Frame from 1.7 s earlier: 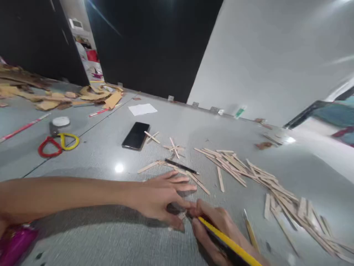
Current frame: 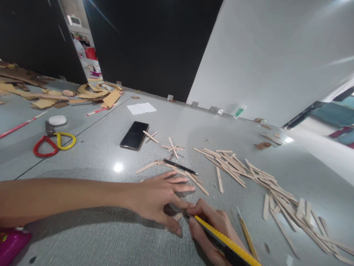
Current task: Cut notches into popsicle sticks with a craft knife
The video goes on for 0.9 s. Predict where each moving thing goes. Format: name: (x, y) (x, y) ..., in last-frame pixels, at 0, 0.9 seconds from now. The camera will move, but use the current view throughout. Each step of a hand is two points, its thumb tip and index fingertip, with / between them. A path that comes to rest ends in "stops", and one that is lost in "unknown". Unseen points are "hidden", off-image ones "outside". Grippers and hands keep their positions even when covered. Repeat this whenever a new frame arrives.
yellow utility knife: (223, 242) (216, 248)
left hand: (183, 246)/(198, 213) (182, 236)/(194, 216)

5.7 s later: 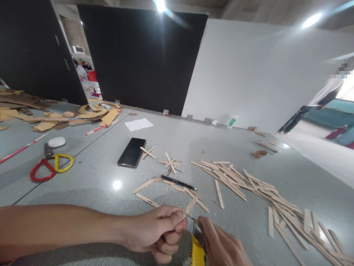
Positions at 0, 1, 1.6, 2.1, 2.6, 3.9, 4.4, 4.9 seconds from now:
wooden popsicle stick: (187, 211) (191, 215) (191, 214) (191, 214) (191, 212) (191, 236) (190, 233) (193, 238)
thin yellow-handled needle file: (197, 222) (197, 225) (200, 223) (197, 221) (199, 221) (197, 238) (199, 235) (197, 242)
left hand: (189, 212)/(177, 229) (191, 218)/(180, 235) (191, 215)/(180, 232) (191, 217)/(180, 235) (192, 215)/(180, 233) (200, 248)/outside (197, 246)/outside (199, 248)/outside
right hand: (208, 235)/(195, 232) (211, 237)/(197, 229) (210, 234)/(198, 227) (208, 233)/(198, 232) (209, 230)/(199, 234) (198, 236)/(193, 238) (202, 233)/(197, 247) (200, 237)/(197, 250)

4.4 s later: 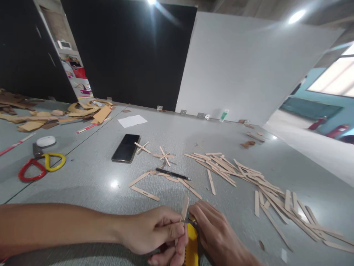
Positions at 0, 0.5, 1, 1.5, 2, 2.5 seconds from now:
thin yellow-handled needle file: (192, 219) (191, 225) (190, 214) (190, 214) (189, 211) (189, 209)
left hand: (189, 225)/(179, 248) (191, 227)/(177, 252) (190, 219)/(180, 243) (195, 224)/(183, 244) (195, 224)/(186, 245) (192, 215)/(191, 236)
right hand: (195, 216)/(190, 229) (193, 220)/(191, 232) (193, 213)/(191, 226) (190, 212)/(188, 222) (188, 210)/(187, 218) (189, 208)/(186, 214)

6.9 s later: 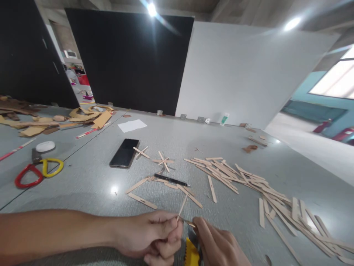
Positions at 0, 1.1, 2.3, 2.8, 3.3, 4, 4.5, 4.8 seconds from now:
wooden popsicle stick: (180, 211) (178, 198) (178, 199) (180, 205) (182, 210) (185, 214) (187, 217) (182, 204)
thin yellow-handled needle file: (191, 225) (191, 212) (188, 213) (190, 217) (190, 222) (190, 224) (189, 225) (191, 217)
left hand: (181, 221)/(170, 240) (179, 204)/(170, 220) (178, 203)/(170, 221) (179, 209)/(171, 228) (180, 214)/(169, 235) (183, 217)/(172, 236) (183, 219)/(171, 237) (180, 209)/(171, 229)
right hand: (206, 236)/(192, 237) (206, 229)/(192, 204) (206, 234)/(192, 207) (208, 232)/(194, 208) (204, 237)/(192, 218) (202, 233)/(188, 223) (200, 234)/(187, 224) (205, 228)/(191, 224)

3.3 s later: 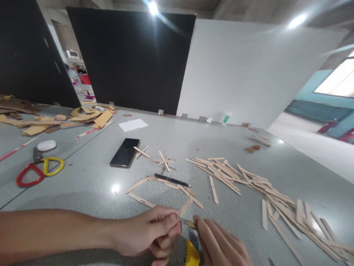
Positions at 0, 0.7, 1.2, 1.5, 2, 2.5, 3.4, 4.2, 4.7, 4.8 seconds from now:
wooden popsicle stick: (183, 211) (186, 215) (188, 218) (183, 205) (183, 206) (183, 210) (181, 212) (183, 235) (178, 216) (180, 210)
thin yellow-handled needle file: (191, 224) (191, 226) (190, 227) (192, 218) (193, 218) (193, 221) (191, 223) (193, 234) (188, 227) (189, 222)
left hand: (180, 216)/(169, 237) (184, 219)/(172, 238) (183, 222)/(171, 239) (181, 211)/(172, 231) (181, 211)/(171, 231) (181, 216)/(172, 234) (180, 217)/(177, 243) (189, 253)/outside (181, 221)/(181, 252) (182, 220)/(176, 238)
right hand: (206, 239)/(193, 220) (204, 235)/(189, 225) (201, 236)/(188, 225) (206, 230)/(192, 226) (206, 230)/(192, 221) (207, 232)/(191, 224) (206, 233)/(191, 219) (194, 234)/(183, 221) (199, 240)/(188, 211) (199, 236)/(189, 207)

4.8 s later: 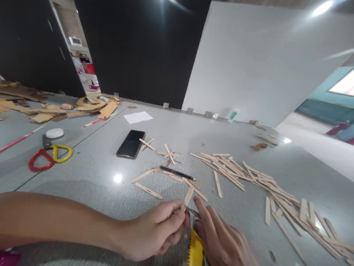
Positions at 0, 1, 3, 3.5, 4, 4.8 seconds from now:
yellow utility knife: (195, 249) (224, 224) (240, 214) stops
wooden popsicle stick: (186, 202) (181, 191) (186, 206) (182, 203) (180, 201) (182, 200)
thin yellow-handled needle file: (195, 213) (220, 194) hidden (184, 210) (183, 208) (184, 207)
left hand: (190, 211)/(182, 227) (177, 187)/(172, 196) (173, 214)/(174, 212) (174, 205)/(169, 216) (174, 204)/(166, 215) (174, 202)/(167, 214)
right hand: (204, 226)/(196, 199) (218, 211)/(213, 207) unknown

